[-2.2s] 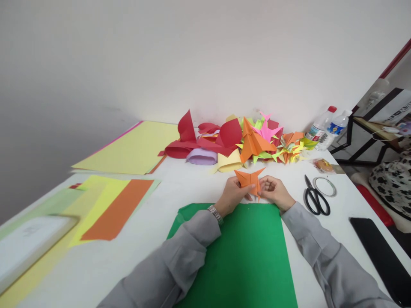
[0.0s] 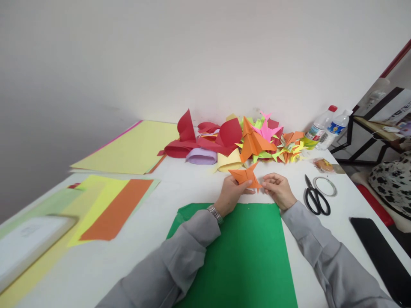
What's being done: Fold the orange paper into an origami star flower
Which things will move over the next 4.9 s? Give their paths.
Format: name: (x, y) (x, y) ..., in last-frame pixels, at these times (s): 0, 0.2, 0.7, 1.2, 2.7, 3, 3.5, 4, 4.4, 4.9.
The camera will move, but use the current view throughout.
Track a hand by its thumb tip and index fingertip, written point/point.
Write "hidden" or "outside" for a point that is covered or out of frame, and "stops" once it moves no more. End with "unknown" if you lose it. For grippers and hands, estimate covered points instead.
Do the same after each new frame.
left hand: (255, 180)/(252, 178) (254, 179)/(251, 176) (254, 181)/(253, 178) (255, 183)/(254, 179) (255, 183)/(254, 180) (257, 183)/(255, 179) (253, 179)/(255, 179) (252, 178)/(252, 177) (255, 180)/(257, 180) (258, 185)/(259, 183)
right hand: (262, 184)/(265, 180) (263, 182)/(263, 179) (258, 187)/(261, 182) (260, 187)/(261, 183) (259, 188)/(262, 182) (260, 185)/(263, 178) (260, 181)/(264, 181) (261, 187)/(261, 179) (259, 190)/(258, 185) (261, 183)/(261, 186)

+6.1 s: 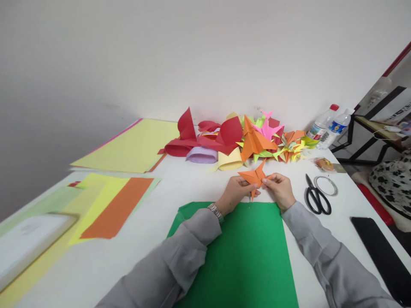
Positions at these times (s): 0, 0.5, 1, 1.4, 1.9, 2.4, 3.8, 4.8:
right hand: (262, 180)/(267, 183) (262, 179)/(268, 185) (261, 180)/(268, 184) (260, 180)/(268, 182) (261, 179)/(269, 182) (261, 180)/(269, 182) (262, 181)/(263, 181) (262, 183)/(265, 175)

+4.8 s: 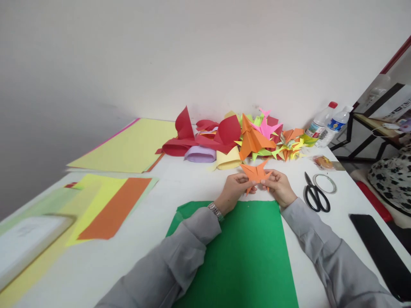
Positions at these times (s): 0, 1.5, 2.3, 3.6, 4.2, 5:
right hand: (261, 182)/(264, 173) (262, 182)/(264, 173) (258, 186)/(259, 178) (258, 183)/(261, 193) stops

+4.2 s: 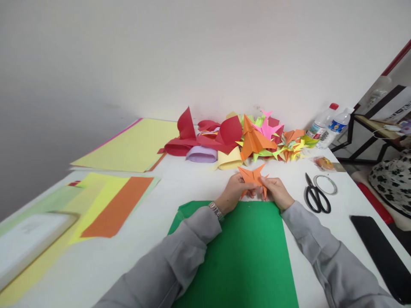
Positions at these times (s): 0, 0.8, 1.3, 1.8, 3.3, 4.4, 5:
left hand: (260, 186)/(257, 184) (260, 183)/(254, 177) (261, 185)/(256, 178) (261, 184)/(256, 178) (262, 185)/(255, 179) (260, 184)/(254, 175) (260, 182)/(256, 174)

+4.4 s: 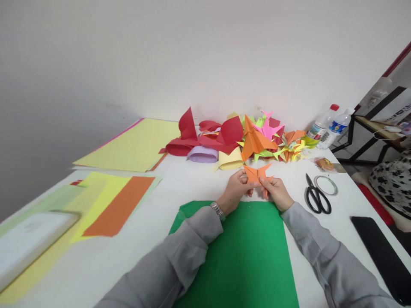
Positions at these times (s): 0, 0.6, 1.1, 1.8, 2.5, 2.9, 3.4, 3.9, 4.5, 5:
left hand: (261, 184)/(254, 175) (261, 182)/(256, 174) (258, 182)/(256, 173) (261, 185)/(258, 179) (263, 186)/(257, 184) (261, 182)/(257, 181) (262, 185)/(257, 183) (259, 183)/(256, 179) stops
right hand: (260, 177)/(261, 192) (261, 177)/(262, 192) (262, 176)/(262, 191) (262, 177)/(263, 192) (259, 180)/(261, 194) (262, 177)/(262, 191) (260, 178)/(263, 193) (270, 171)/(264, 188) (264, 178)/(262, 173) (259, 185)/(261, 183)

